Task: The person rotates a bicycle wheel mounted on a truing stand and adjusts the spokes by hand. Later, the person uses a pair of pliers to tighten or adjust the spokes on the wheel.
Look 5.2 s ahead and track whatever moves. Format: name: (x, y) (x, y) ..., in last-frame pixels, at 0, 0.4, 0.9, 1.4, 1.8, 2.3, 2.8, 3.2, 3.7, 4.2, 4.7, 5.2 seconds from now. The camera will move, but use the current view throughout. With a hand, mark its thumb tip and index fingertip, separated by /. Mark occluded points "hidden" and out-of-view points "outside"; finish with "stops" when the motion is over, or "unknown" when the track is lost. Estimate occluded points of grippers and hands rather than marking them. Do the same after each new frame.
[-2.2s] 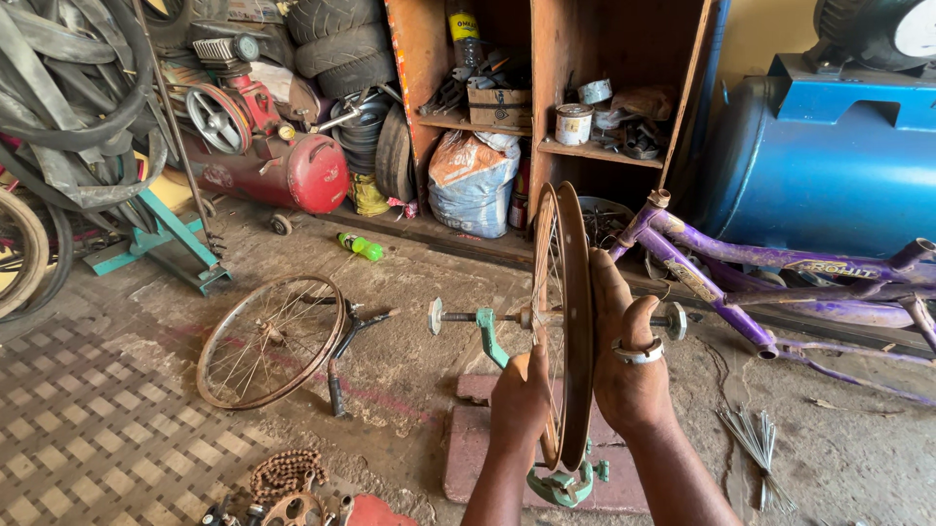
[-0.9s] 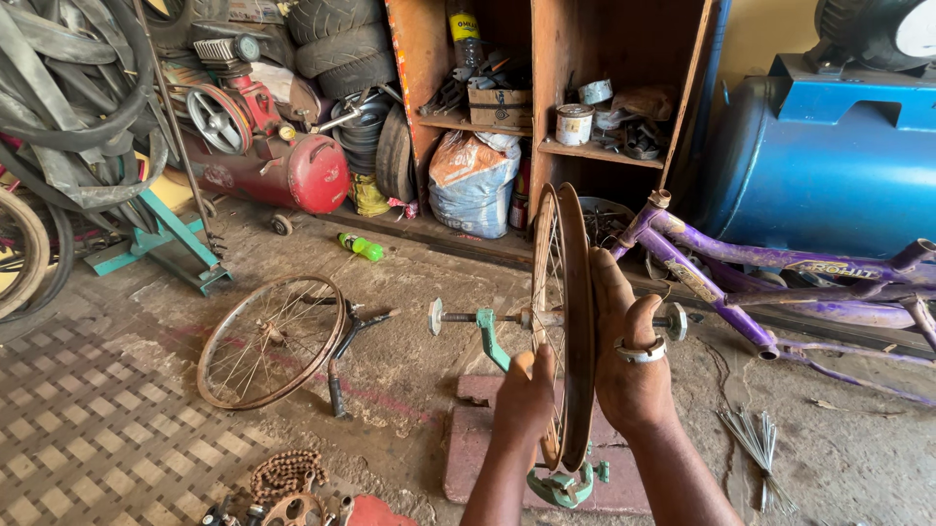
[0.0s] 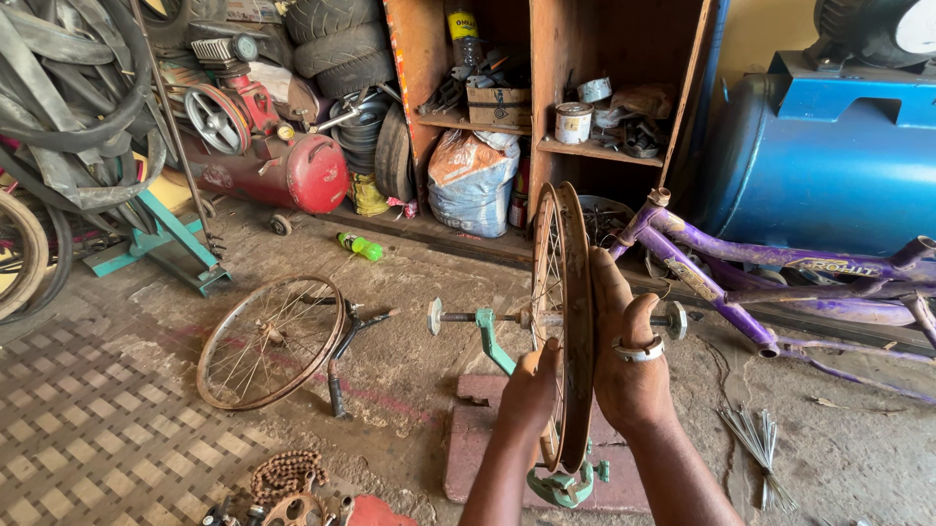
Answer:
round metal spoke key: (638, 351) (639, 351) (653, 354) (651, 469) (651, 516) stops
left hand: (551, 343)/(539, 357) (551, 379)/(531, 368) (565, 324)/(559, 287) (556, 335)/(549, 294) (538, 309)/(549, 271) (540, 286)/(549, 244) stops
right hand: (656, 297)/(598, 254) (660, 297)/(602, 255) (671, 300)/(611, 258) (659, 488)/(653, 498) (671, 426)/(674, 427) (589, 363)/(557, 385) (610, 333)/(569, 350) (599, 372)/(582, 388) (596, 354)/(560, 367) (602, 367)/(581, 390) (594, 379)/(569, 399) (605, 354)/(561, 376)

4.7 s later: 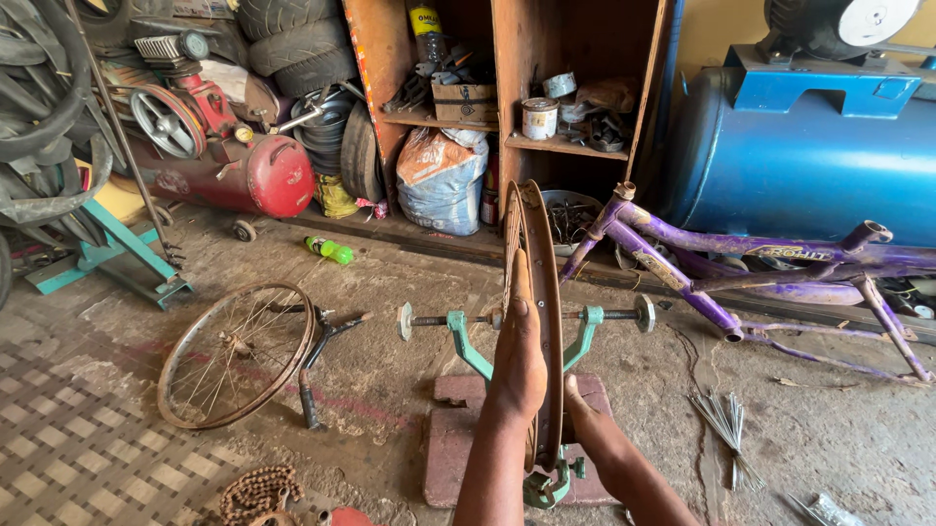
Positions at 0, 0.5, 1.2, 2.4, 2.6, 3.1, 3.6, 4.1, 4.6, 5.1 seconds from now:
rusty spoked bicycle wheel: (538, 321) (537, 322) (540, 319) (538, 320) (539, 323) (538, 324) (539, 323) (543, 329) (600, 347) hidden
left hand: (517, 300)/(521, 253) (515, 302)/(519, 255) (519, 299)/(521, 255) (517, 299)/(520, 254) (519, 303)/(521, 256) (521, 301)/(522, 255) (519, 303)/(520, 258) (523, 303)/(513, 269) (564, 334)/(522, 271) outside
right hand: (573, 379)/(549, 400) (583, 355)/(540, 379) (620, 329)/(564, 338) (610, 318)/(560, 322) (609, 322)/(562, 325) (592, 338)/(556, 333) (585, 360)/(551, 379) (616, 347)/(575, 368) (909, 387)/(877, 401) outside

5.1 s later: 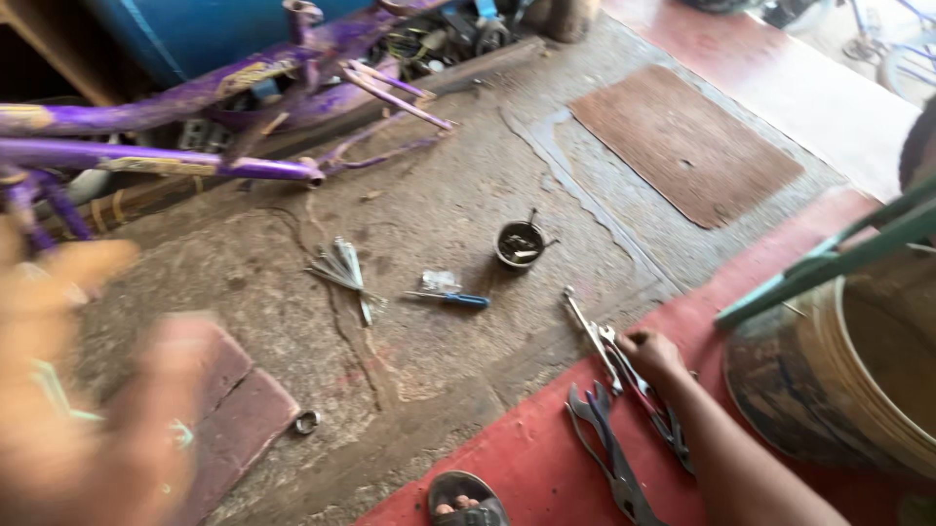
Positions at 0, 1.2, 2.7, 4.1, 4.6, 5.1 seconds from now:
red-handled pliers: (665, 418) (644, 369) outside outside outside outside
left hand: (205, 313)/(99, 228) (431, 316)/(392, 275) outside (27, 445)/(15, 471) outside outside
right hand: (616, 338)/(625, 340) (622, 387)/(652, 365) outside outside outside outside

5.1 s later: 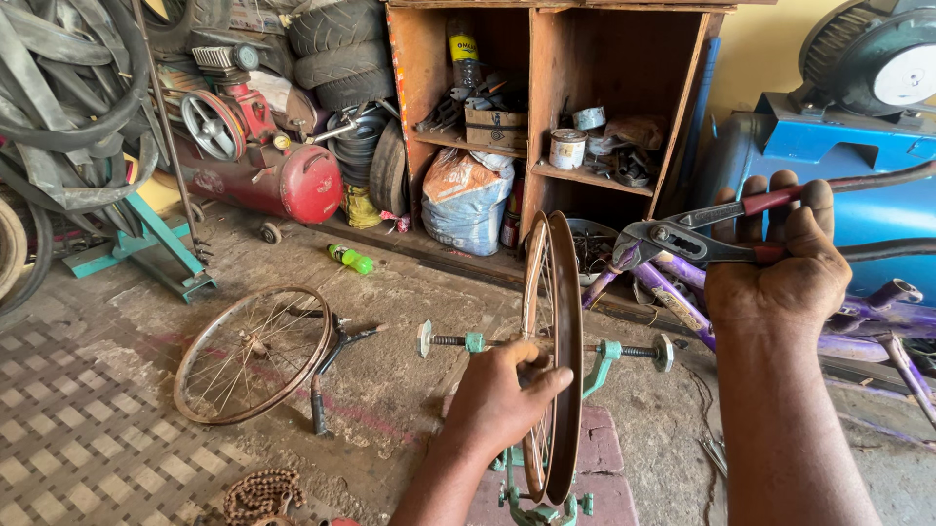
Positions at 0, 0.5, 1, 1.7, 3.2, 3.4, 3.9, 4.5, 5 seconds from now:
rusty spoked bicycle wheel: (553, 357) (554, 356) (554, 356) (554, 354) (548, 340) stops
red-handled pliers: (740, 229) (739, 229) (740, 230) (723, 220) (621, 197) (618, 199) (641, 219) (616, 190) (611, 188)
left hand: (570, 377)/(546, 367) (572, 397)/(547, 391) (568, 397)/(546, 393) (564, 414)/(545, 413) (547, 261)/(531, 251) (589, 294)/(563, 281) (588, 294)/(567, 283) (585, 297)/(546, 262) (582, 297)/(550, 265)
right hand: (811, 208)/(820, 178) (811, 210)/(820, 183) (806, 211)/(821, 183) (785, 187)/(803, 158) (714, 149)/(698, 93) (707, 143)/(686, 97) (749, 166)/(735, 158) (688, 162)/(663, 87) (653, 194)/(650, 80)

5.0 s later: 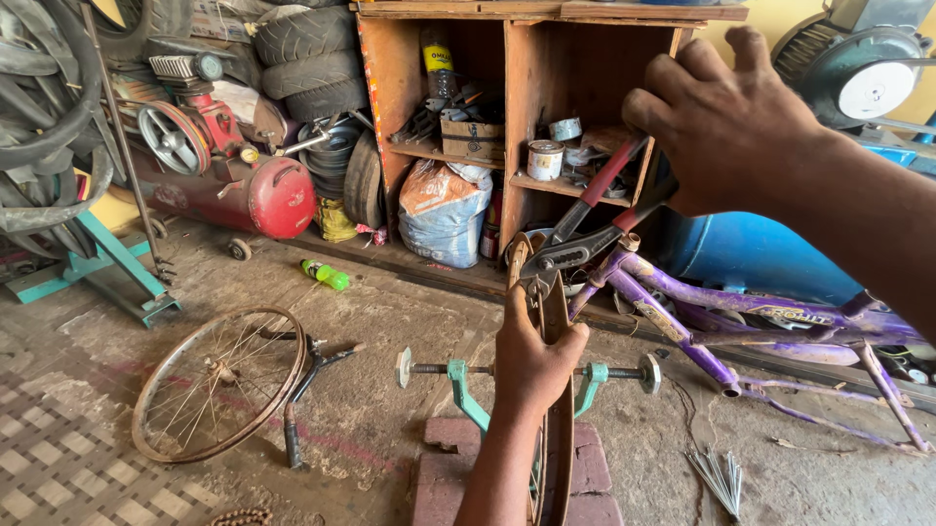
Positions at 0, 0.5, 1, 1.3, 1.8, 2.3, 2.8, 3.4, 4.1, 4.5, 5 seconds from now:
red-handled pliers: (604, 213) (593, 217) (622, 233) (610, 215) (618, 221) (611, 215) (601, 204) (597, 219) (617, 230) (605, 215) (597, 226)
left hand: (577, 326)/(542, 292) (524, 292)/(515, 284) (527, 291)/(529, 276) (531, 300)/(549, 298) (531, 298)/(531, 289) (533, 291)/(520, 282) (534, 311)/(517, 278) (524, 294)/(527, 281) (524, 284)/(526, 279) (501, 323)/(487, 322) (541, 389)/(521, 391)
right hand: (647, 219)/(643, 103) (658, 186)/(627, 110) (709, 163)/(692, 151) (671, 204)/(657, 118) (701, 183)/(686, 144) (687, 168)/(675, 130) (655, 184)/(644, 104) (676, 169)/(634, 115) (690, 172)/(692, 154) (659, 222)/(668, 118) (671, 178)/(626, 133)

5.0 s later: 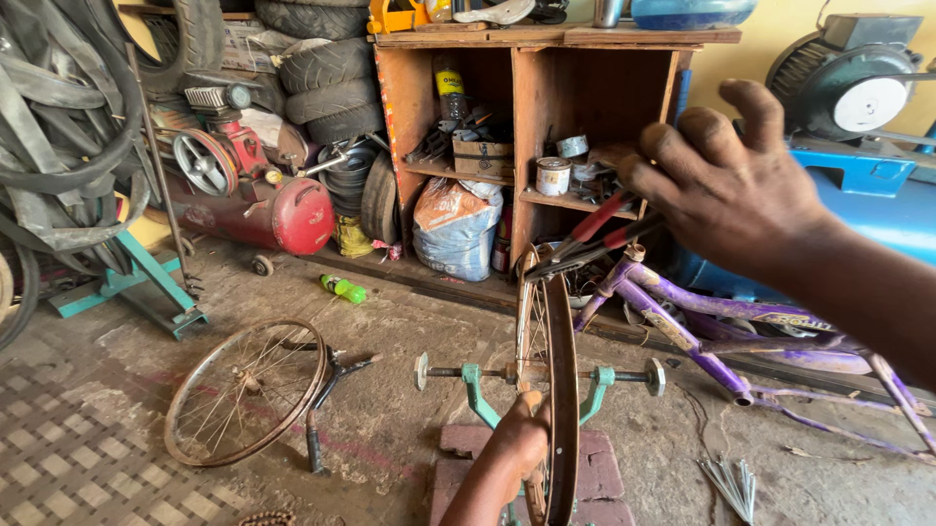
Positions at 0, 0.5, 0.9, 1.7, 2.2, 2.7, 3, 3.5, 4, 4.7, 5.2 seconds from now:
red-handled pliers: (597, 237) (609, 227) (620, 219) (641, 248) (647, 249) (651, 251) (650, 250) (662, 250) (670, 249) (668, 250) (665, 225)
left hand: (551, 392)/(532, 395) (569, 411)/(534, 405) (561, 404)/(524, 394) (532, 390)/(522, 408) (536, 386)/(511, 400) (527, 362)/(520, 365) (539, 371)/(533, 357) (523, 349)/(528, 389) (561, 386)/(534, 419) (574, 402)/(552, 416) (613, 347)/(529, 277)
right hand: (663, 192)/(620, 152) (659, 213)/(658, 141) (658, 227)/(687, 126) (616, 309)/(618, 313) (602, 322)/(596, 298) (604, 316)/(602, 292) (603, 318)/(603, 293) (616, 313)/(614, 286) (625, 311)/(620, 291) (621, 313)/(612, 300) (735, 252)/(703, 214)

